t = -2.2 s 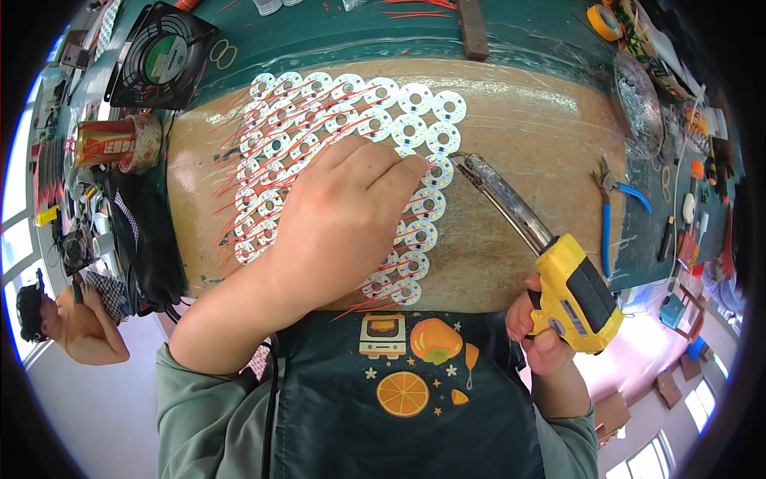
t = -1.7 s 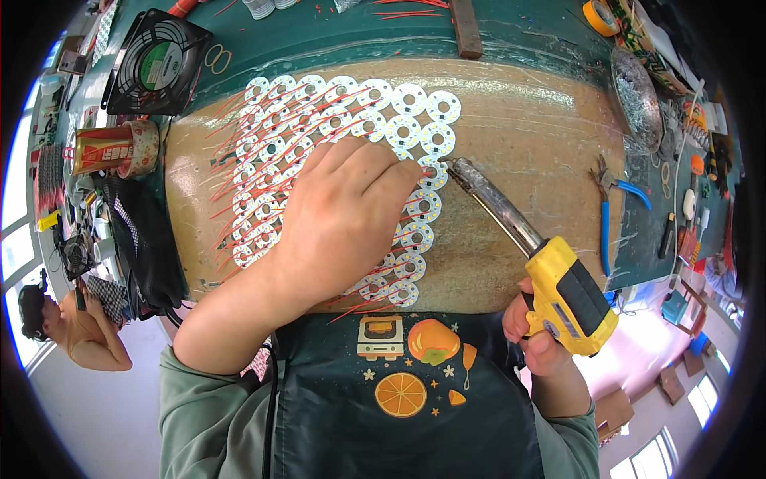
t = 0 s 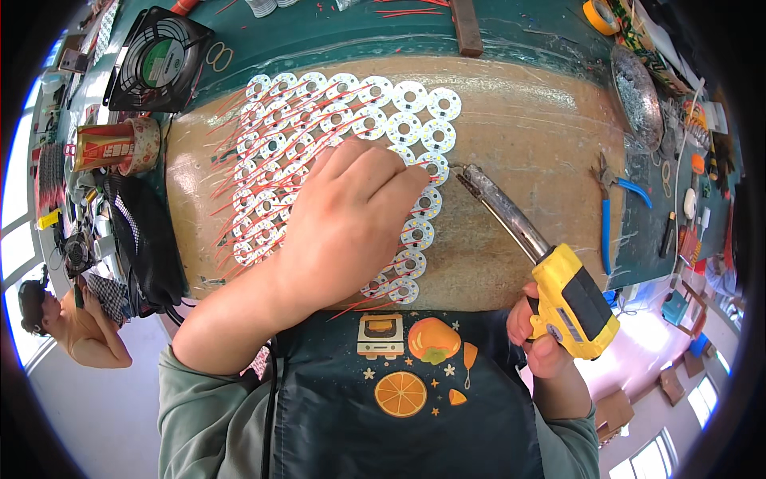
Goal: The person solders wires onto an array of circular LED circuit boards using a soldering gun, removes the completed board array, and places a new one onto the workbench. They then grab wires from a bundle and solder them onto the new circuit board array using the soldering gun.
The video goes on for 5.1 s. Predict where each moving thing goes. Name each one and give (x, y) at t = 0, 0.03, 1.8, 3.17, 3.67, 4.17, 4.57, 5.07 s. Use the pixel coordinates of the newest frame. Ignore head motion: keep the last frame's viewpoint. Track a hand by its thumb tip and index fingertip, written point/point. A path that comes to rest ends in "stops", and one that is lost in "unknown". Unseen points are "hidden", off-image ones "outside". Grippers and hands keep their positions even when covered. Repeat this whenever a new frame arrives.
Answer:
yellow soldering gun: (558, 272) (558, 273) (550, 270) (552, 227) (669, 304) hidden (536, 226) (538, 226)
right hand: (531, 353)/(522, 278) (530, 353)/(522, 279) (526, 343)/(521, 321) (522, 322)/(520, 243) unknown

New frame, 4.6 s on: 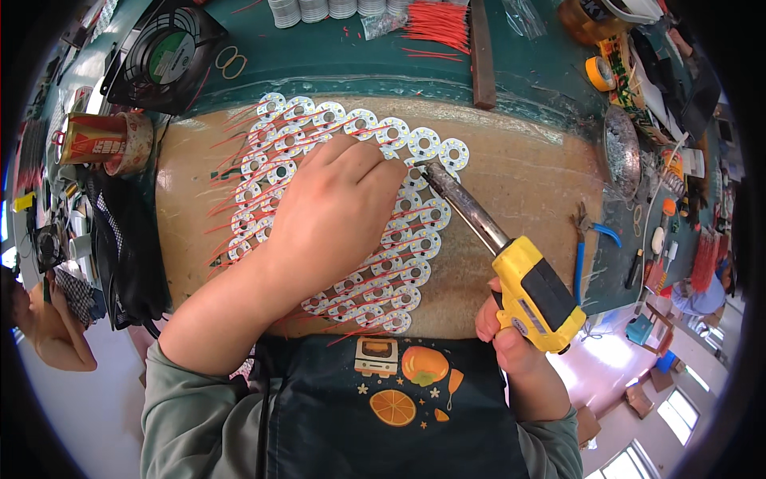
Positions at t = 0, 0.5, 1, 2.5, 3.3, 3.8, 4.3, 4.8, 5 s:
yellow soldering gun: (521, 266) (523, 265) (539, 268) (541, 277) (564, 249) stops
small bunch of red wires: hidden hidden hidden hidden (450, 27) (446, 39) (409, 65) (416, 85) (419, 95)
left hand: (388, 185)/(394, 174) (386, 187)/(395, 174) (388, 183)/(396, 173) (396, 192)/(407, 181) (425, 26)/(422, 21) (424, 37)/(423, 28) (382, 60)/(383, 56) (352, 38)/(355, 34) (355, 44)/(356, 41)
right hand: (489, 343)/(490, 276) (497, 330)/(485, 309) (517, 346)/(502, 274) (516, 354)/(502, 280) (542, 317)/(527, 253) (537, 316)/(523, 253) (539, 318)/(524, 251) stops

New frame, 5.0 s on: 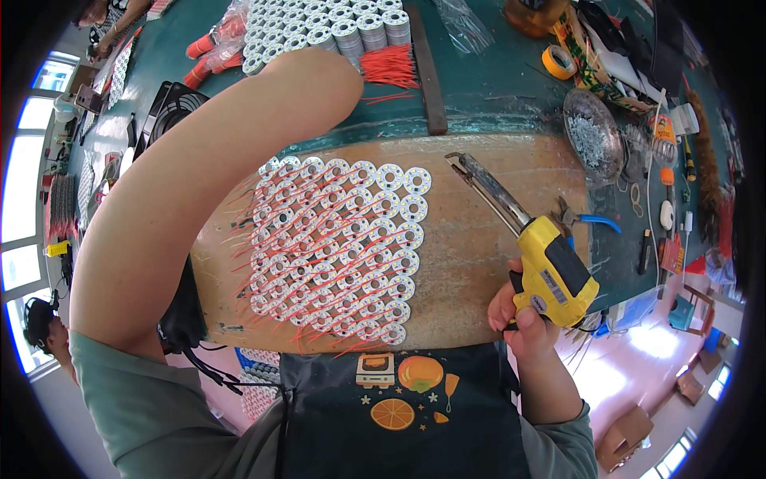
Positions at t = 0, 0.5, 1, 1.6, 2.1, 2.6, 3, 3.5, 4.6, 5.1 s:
yellow soldering gun: (542, 243) (542, 245) (536, 248) (521, 282) (521, 278) (529, 278) (535, 287) (528, 288) (505, 237) (499, 233)
small bunch of red wires: (380, 136) (386, 159) (389, 179) (409, 212) (410, 211) (410, 212) (412, 216) (416, 223) (385, 179) (385, 178)
left hand: (323, 103)/(325, 99) (363, 153)/(368, 147) (369, 185)/(374, 172) (386, 224)/(397, 210) (387, 225)/(399, 210) (387, 223)/(398, 209) (384, 226)/(399, 210) (383, 234)/(402, 217) (365, 187)/(373, 173) (366, 189)/(374, 175)
right hand: (525, 313)/(514, 256) (523, 316)/(510, 256) (514, 322)/(506, 262) (494, 341)/(498, 342) (497, 341)/(494, 322) (499, 350)/(501, 293) (509, 358)/(506, 295) (499, 348)/(494, 335) (493, 326)/(483, 295) (482, 309)/(474, 269)

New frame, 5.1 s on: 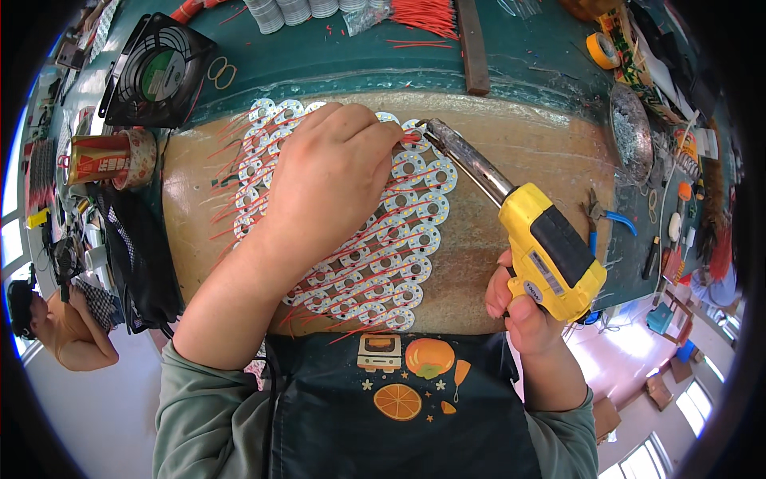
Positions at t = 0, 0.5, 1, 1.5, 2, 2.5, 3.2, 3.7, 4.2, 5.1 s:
yellow soldering gun: (533, 219) (538, 220) (547, 240) (539, 236) (558, 238) (560, 235) (547, 234) (563, 244) (559, 252) (555, 250)
small bunch of red wires: (409, 138) (408, 137) (417, 151) (419, 153) (418, 153) (446, 145) (443, 147) (443, 147) (448, 152) (447, 152)
left hand: (384, 148)/(396, 132) (384, 148)/(396, 132) (394, 155)/(403, 142) (393, 159)/(405, 147) (395, 158)/(403, 145) (421, 150)/(433, 137) (419, 153)/(431, 141) (418, 152)/(428, 142) (424, 162)/(437, 150) (422, 163)/(437, 152)
right hand: (509, 304)/(496, 254) (510, 307)/(499, 248) (523, 328)/(511, 251) (513, 319)/(507, 264) (534, 324)/(512, 251) (534, 318)/(521, 245) (516, 311)/(508, 276) (535, 326)/(523, 254) (528, 333)/(526, 259) (524, 326)/(521, 266)

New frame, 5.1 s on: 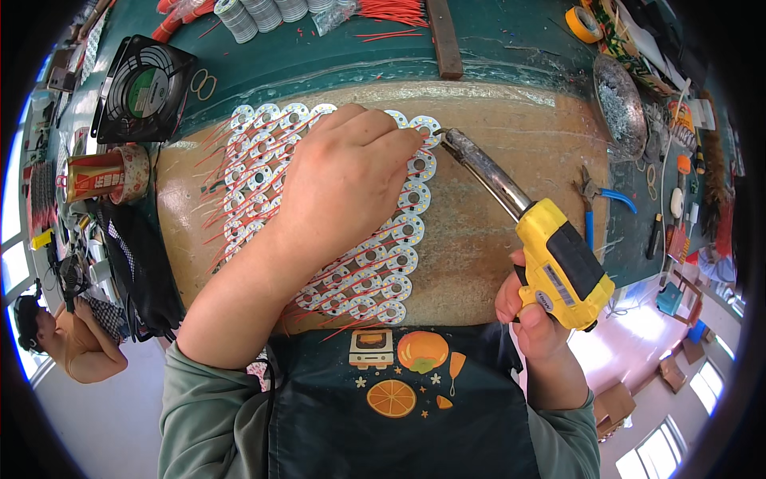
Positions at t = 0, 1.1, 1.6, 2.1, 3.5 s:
yellow soldering gun: (547, 232) (557, 227) (552, 221) (562, 219) (560, 203)
LED board array with red wires: (327, 208) (327, 208) (327, 208) (327, 208) (318, 233)
small bunch of red wires: (424, 139) (411, 142) (394, 29) (386, 31) hidden
left hand: (399, 152)/(413, 140) (380, 151)/(393, 139) (372, 26)/(378, 17) (338, 120)/(339, 84) (352, 172)/(314, 137)
right hand: (518, 313)/(514, 251) (534, 309)/(519, 239) (526, 302)/(517, 234) (540, 297)/(530, 229) (532, 274)/(525, 212)

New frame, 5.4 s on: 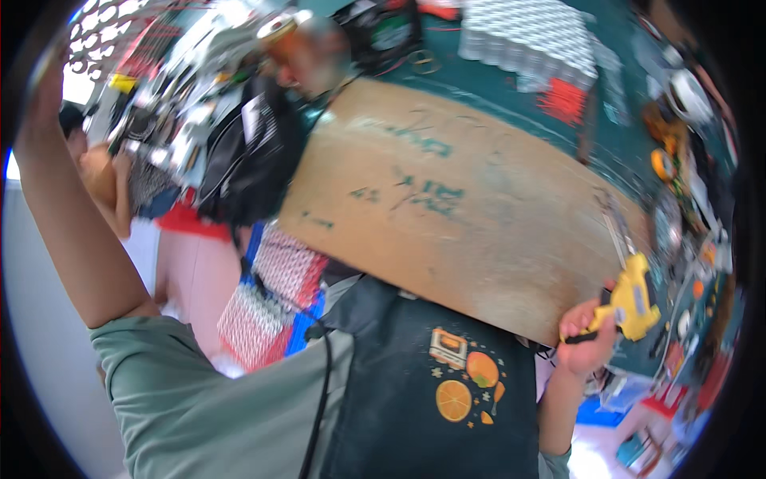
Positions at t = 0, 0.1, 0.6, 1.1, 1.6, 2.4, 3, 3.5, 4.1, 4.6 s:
yellow soldering gun: (633, 283) (638, 284) (642, 282) (644, 288) (655, 298) (650, 299) (634, 294) (632, 296) (633, 293) (642, 310)
LED board array with red wires: hidden hidden (231, 265) (279, 262) (286, 268) (285, 276) stops
bare white LED board array: (529, 24) (529, 24) (529, 24) (529, 24) (529, 24) (529, 24) (529, 24) (535, 20) (534, 34) (573, 149)
right hand: (612, 315)/(606, 278) (618, 317)/(611, 278) (627, 312)/(621, 274) (628, 315)/(623, 277) (634, 322)/(631, 286) (628, 327)/(627, 289) (612, 331)/(607, 286) (609, 330)/(605, 287) (609, 328)/(606, 287) (621, 338)/(618, 297)

